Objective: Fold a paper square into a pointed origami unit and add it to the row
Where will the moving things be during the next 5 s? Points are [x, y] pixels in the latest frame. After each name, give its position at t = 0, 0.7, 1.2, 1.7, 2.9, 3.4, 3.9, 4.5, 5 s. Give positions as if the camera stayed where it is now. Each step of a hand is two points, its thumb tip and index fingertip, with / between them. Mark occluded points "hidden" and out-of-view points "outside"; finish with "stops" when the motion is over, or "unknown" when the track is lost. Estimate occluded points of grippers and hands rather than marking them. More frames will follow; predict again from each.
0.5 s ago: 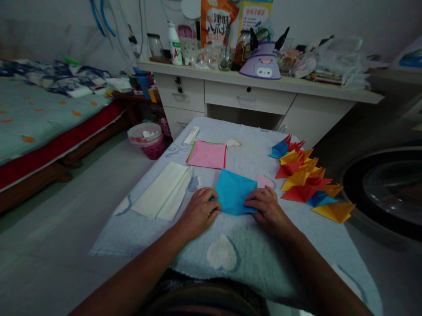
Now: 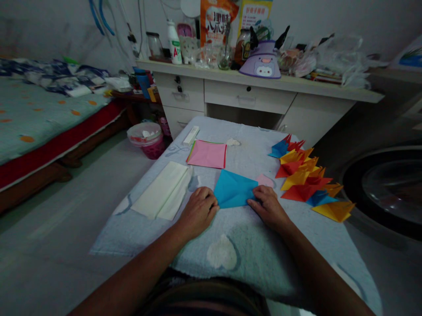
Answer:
left hand: [218, 207]/[217, 210] [216, 205]/[215, 208] [217, 205]/[215, 208] [216, 205]/[214, 208] [212, 204]/[213, 205] [215, 204]/[215, 204] [212, 206]/[219, 198] [227, 215]/[233, 210] [226, 214]/[233, 209]
right hand: [248, 200]/[250, 201] [247, 198]/[251, 201] [247, 197]/[251, 200] [247, 196]/[251, 199] [228, 202]/[239, 197] [220, 203]/[237, 194] [236, 202]/[246, 194] [243, 201]/[254, 192] [258, 200]/[264, 189]

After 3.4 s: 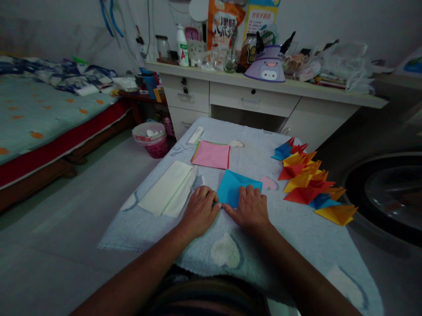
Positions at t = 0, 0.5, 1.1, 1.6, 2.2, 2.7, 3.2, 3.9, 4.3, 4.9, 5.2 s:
blue paper square: [237, 190] [236, 190] [238, 190] [239, 190] [239, 190] [240, 189] [241, 187] [248, 192] [251, 185] [241, 190] [240, 189]
left hand: [218, 204]/[218, 204] [216, 206]/[222, 198] [230, 215]/[236, 211] [228, 214]/[235, 209] [227, 214]/[235, 210] [234, 206]/[244, 195] [245, 199]/[249, 200] [243, 215]/[247, 220] [230, 203]/[234, 207] [221, 208]/[225, 204] [220, 204]/[222, 206]
right hand: [223, 203]/[240, 194] [239, 202]/[249, 195] [246, 202]/[257, 193] [261, 201]/[267, 190] [256, 197]/[257, 195] [254, 199]/[255, 199] [253, 205]/[253, 195] [274, 193]/[270, 190] [266, 201]/[265, 197] [251, 208]/[247, 208] [251, 203]/[250, 199]

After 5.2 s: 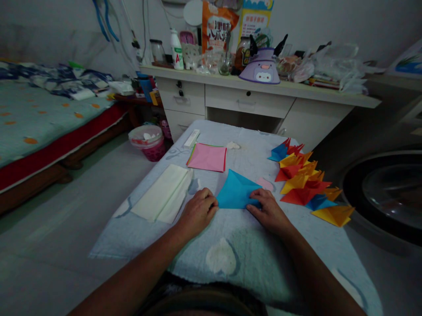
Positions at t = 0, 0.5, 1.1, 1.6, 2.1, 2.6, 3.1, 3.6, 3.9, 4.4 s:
left hand: [216, 207]/[218, 210] [218, 205]/[216, 207] [231, 218]/[237, 213] [234, 225]/[241, 213] [233, 225]/[240, 213] [233, 223]/[240, 214] [215, 221]/[222, 216] [209, 220]/[214, 218] [213, 224]/[224, 216] [224, 229]/[228, 209]
right hand: [248, 206]/[247, 202] [251, 201]/[254, 203] [250, 202]/[254, 202] [255, 200]/[257, 203] [255, 199]/[257, 203] [243, 205]/[237, 205] [237, 206]/[238, 203] [225, 204]/[238, 199] [224, 204]/[237, 198] [241, 203]/[252, 193]

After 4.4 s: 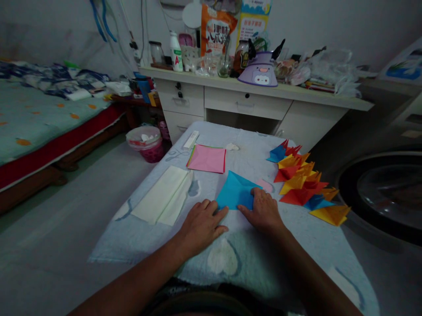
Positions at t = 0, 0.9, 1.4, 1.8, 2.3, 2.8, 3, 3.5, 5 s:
left hand: [225, 230]/[228, 210] [220, 223]/[223, 212] [219, 222]/[224, 211] [225, 218]/[233, 205] [234, 216]/[241, 217] [221, 213]/[226, 214] [219, 212]/[222, 214] [211, 216]/[216, 218] [213, 214]/[219, 207]
right hand: [241, 204]/[251, 194] [261, 207]/[266, 182] [263, 200]/[258, 194] [256, 207]/[256, 207] [253, 216]/[250, 200] [260, 211]/[244, 194] [260, 212]/[243, 198] [256, 209]/[243, 206] [245, 198]/[248, 200]

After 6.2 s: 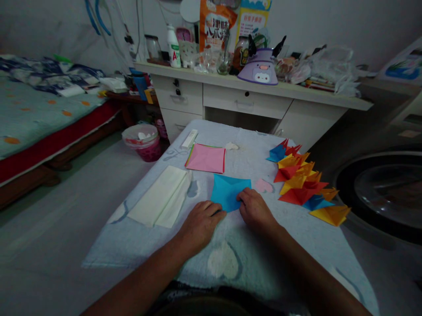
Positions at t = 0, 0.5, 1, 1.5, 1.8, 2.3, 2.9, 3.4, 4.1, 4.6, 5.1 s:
left hand: [219, 219]/[227, 215] [213, 223]/[217, 222] [209, 225]/[214, 224] [207, 225]/[213, 223] [206, 226]/[212, 225] [200, 207]/[220, 198] [217, 210]/[221, 210] [230, 232]/[231, 214] [225, 217]/[225, 219] [225, 203]/[227, 200] [225, 199]/[228, 192]
right hand: [240, 203]/[236, 202] [223, 208]/[237, 200] [242, 203]/[252, 196] [252, 200]/[258, 194] [255, 196]/[257, 192] [249, 200]/[244, 195] [258, 203]/[253, 200] [256, 213]/[250, 209] [256, 213]/[254, 213] [253, 211]/[252, 212] [253, 208]/[253, 210]

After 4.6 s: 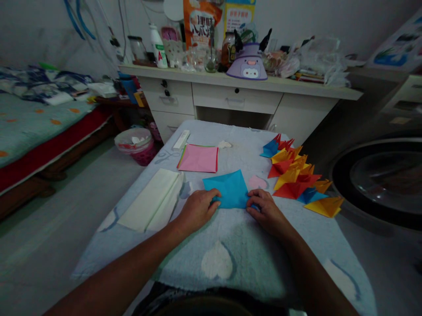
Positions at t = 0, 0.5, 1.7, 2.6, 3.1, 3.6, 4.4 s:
left hand: [219, 203]/[220, 199] [219, 198]/[222, 191] [220, 203]/[224, 202] [232, 228]/[238, 211] stops
right hand: [248, 208]/[246, 209] [247, 205]/[248, 207] [246, 206]/[248, 207] [247, 206]/[249, 207] [251, 205]/[253, 206] [243, 205]/[253, 200] [257, 203]/[256, 200]

